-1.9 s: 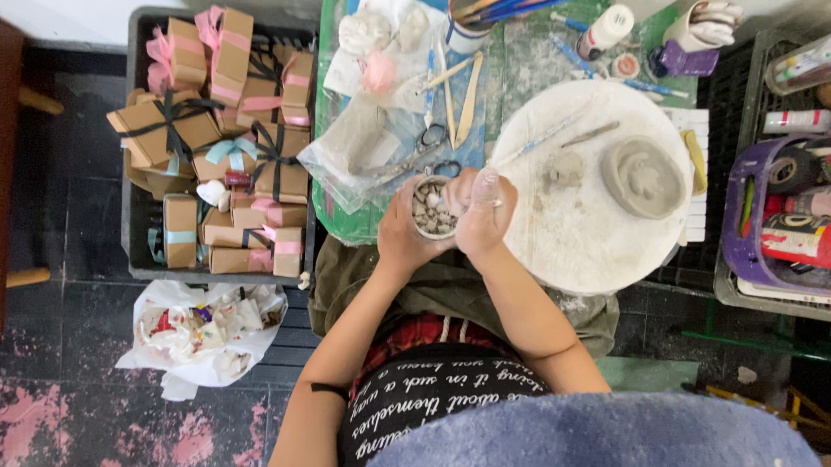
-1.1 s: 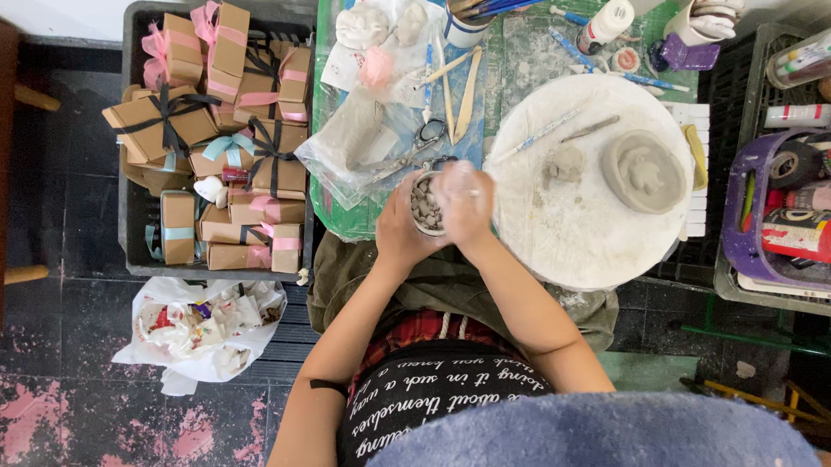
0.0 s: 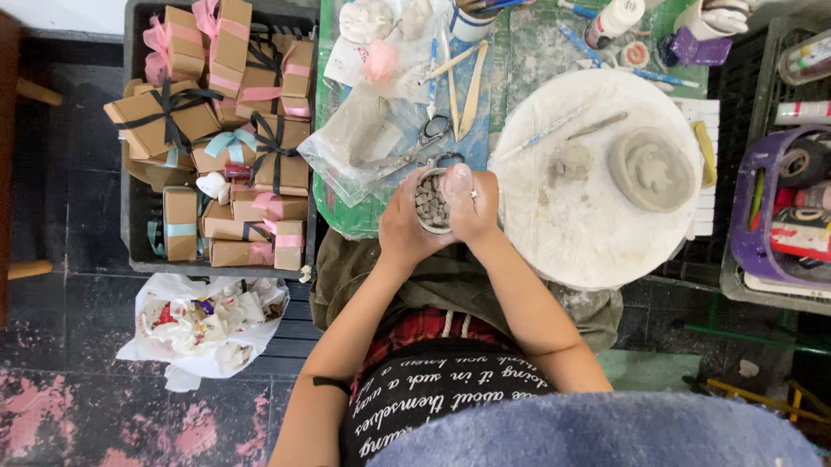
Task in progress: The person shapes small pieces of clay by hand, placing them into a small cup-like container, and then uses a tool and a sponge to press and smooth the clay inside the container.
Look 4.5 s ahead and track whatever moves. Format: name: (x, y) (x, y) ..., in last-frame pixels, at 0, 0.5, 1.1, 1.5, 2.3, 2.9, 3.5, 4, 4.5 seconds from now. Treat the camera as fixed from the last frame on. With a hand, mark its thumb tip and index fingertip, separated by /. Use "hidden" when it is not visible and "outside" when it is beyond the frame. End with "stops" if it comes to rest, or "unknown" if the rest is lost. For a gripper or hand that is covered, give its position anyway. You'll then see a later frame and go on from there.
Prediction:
right hand: (460, 171)/(454, 202) (472, 172)/(466, 200) (487, 170)/(475, 203) (483, 169)/(471, 206) (480, 171)/(469, 200) (472, 171)/(463, 204) (465, 164)/(455, 202) (467, 167)/(456, 199) (498, 171)/(477, 198)

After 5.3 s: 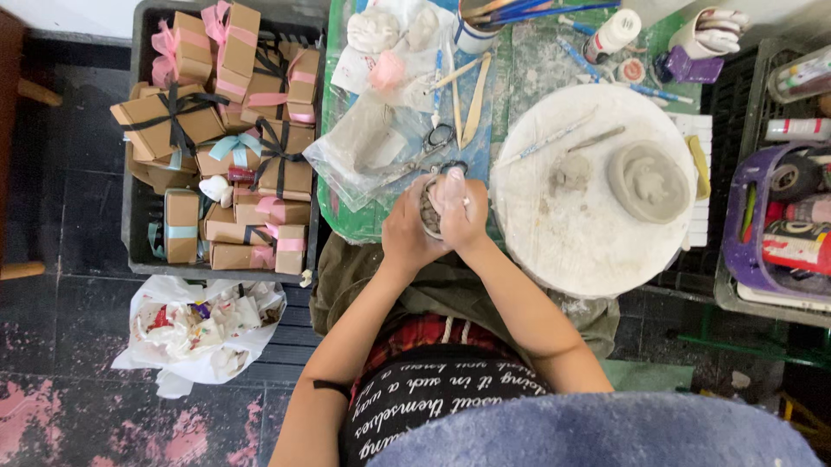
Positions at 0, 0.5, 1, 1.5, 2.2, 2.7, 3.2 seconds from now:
small white cup of clay pieces: (435, 208) (439, 208) (446, 205) (439, 208) (461, 195) (499, 192) (499, 192)
blue-handled sculpting tool: (457, 202) (468, 206) (479, 207) (471, 204) (484, 170) hidden hidden
yellow sponge: (699, 166) (699, 166) (699, 166) (699, 166) (699, 166) (701, 162) (745, 132)
left hand: (460, 225)/(425, 175) (465, 232)/(424, 175) (470, 233)/(425, 175) (466, 230)/(423, 175) (457, 218)/(447, 171) (502, 152)/(510, 138) (574, 107)/(587, 82)
right hand: (458, 176)/(451, 208) (472, 188)/(461, 206) (488, 206)/(475, 214) (481, 175)/(469, 199) (524, 202)/(584, 150) (701, 189)/(719, 173) (779, 143)/(786, 131)

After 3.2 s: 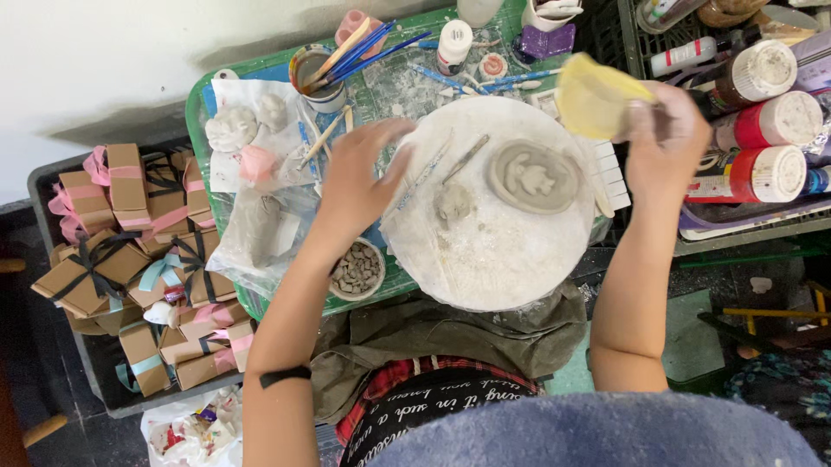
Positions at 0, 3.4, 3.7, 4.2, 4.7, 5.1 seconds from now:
small white cup of clay pieces: (355, 270) (460, 28) (378, 197) (326, 301) (325, 299) (333, 290)
yellow sponge: (600, 99) hidden (403, 147) (338, 268) (326, 253) (321, 254)
left hand: (409, 152)/(408, 127) (490, 68)/outside (421, 226)/(310, 124) (373, 305)/(256, 269) (371, 296)/(261, 266) (375, 296)/(280, 259)

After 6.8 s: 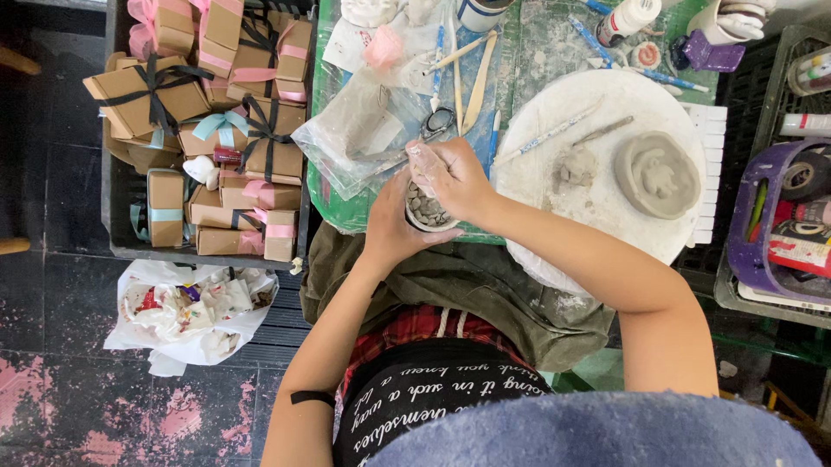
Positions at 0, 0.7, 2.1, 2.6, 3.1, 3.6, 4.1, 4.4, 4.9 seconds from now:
small white cup of clay pieces: (431, 206) (429, 203) (492, 135) (483, 126) (491, 125) (456, 182) (427, 194) (430, 199) (433, 201)
yellow sponge: hidden hidden hidden hidden hidden (491, 141) (436, 158) (439, 157) (443, 154)
left hand: (456, 231)/(417, 165) (456, 229)/(416, 160) (519, 172)/(482, 92) (511, 163)/(472, 79) (516, 167)/(476, 81) (485, 214)/(444, 133) (455, 218)/(412, 147) (459, 221)/(414, 152) (461, 225)/(418, 156)

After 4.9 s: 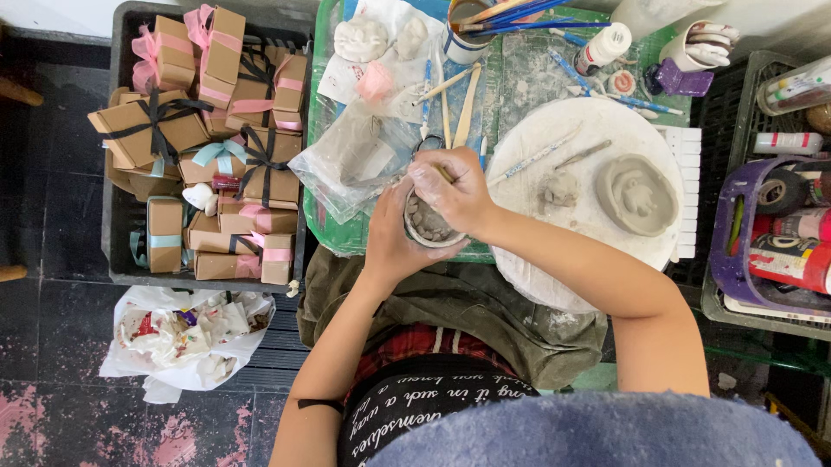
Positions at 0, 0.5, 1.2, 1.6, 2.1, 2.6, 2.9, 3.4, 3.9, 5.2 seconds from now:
small white cup of clay pieces: (432, 218) (426, 213) (436, 201) (440, 198) (441, 199) (428, 204) (429, 206) (429, 204) (437, 215) (435, 223)
blue-handled sculpting tool: (482, 154) (482, 154) hidden hidden hidden hidden hidden (463, 118) (482, 209) (456, 213)
yellow sponge: (441, 174) (447, 196) (734, 194) (690, 181) (698, 182) stops
left hand: (460, 240)/(417, 176) (452, 239)/(411, 179) (458, 227)/(421, 168) (460, 224)/(427, 166) (464, 230)/(426, 165) (454, 224)/(409, 175) (456, 228)/(407, 176) (454, 227)/(408, 173) (447, 250)/(429, 177) (454, 255)/(427, 181)
right hand: (418, 171)/(419, 191) (445, 205)/(436, 181) (732, 213)/(760, 218) (675, 194)/(705, 187) (701, 179)/(721, 157) (478, 135)/(481, 130) (466, 134)/(473, 108) (465, 134)/(463, 122) (535, 200)/(517, 205) (460, 191)/(456, 218)

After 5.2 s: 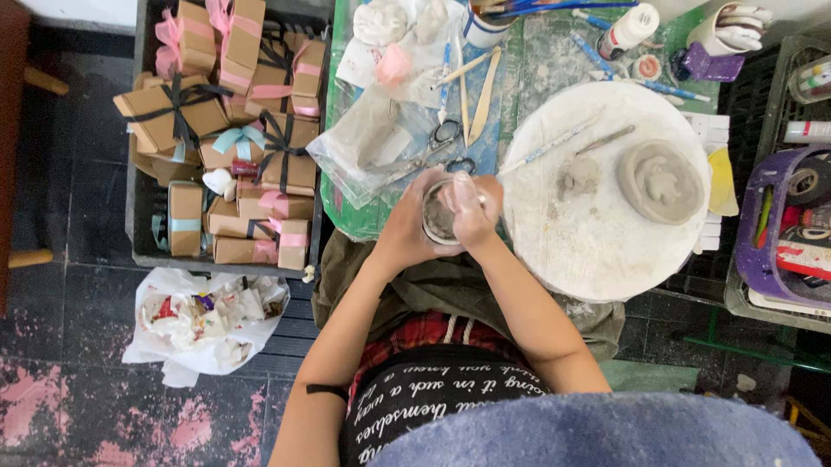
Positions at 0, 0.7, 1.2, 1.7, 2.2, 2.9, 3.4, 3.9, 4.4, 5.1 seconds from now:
right hand: (473, 181)/(467, 208) (472, 190)/(473, 219) (474, 180)/(473, 214) (487, 187)/(482, 214) (499, 186)/(490, 216) (490, 195)/(487, 225) (484, 191)/(481, 221) (488, 188)/(486, 222) (472, 187)/(472, 226) (461, 176)/(458, 209)

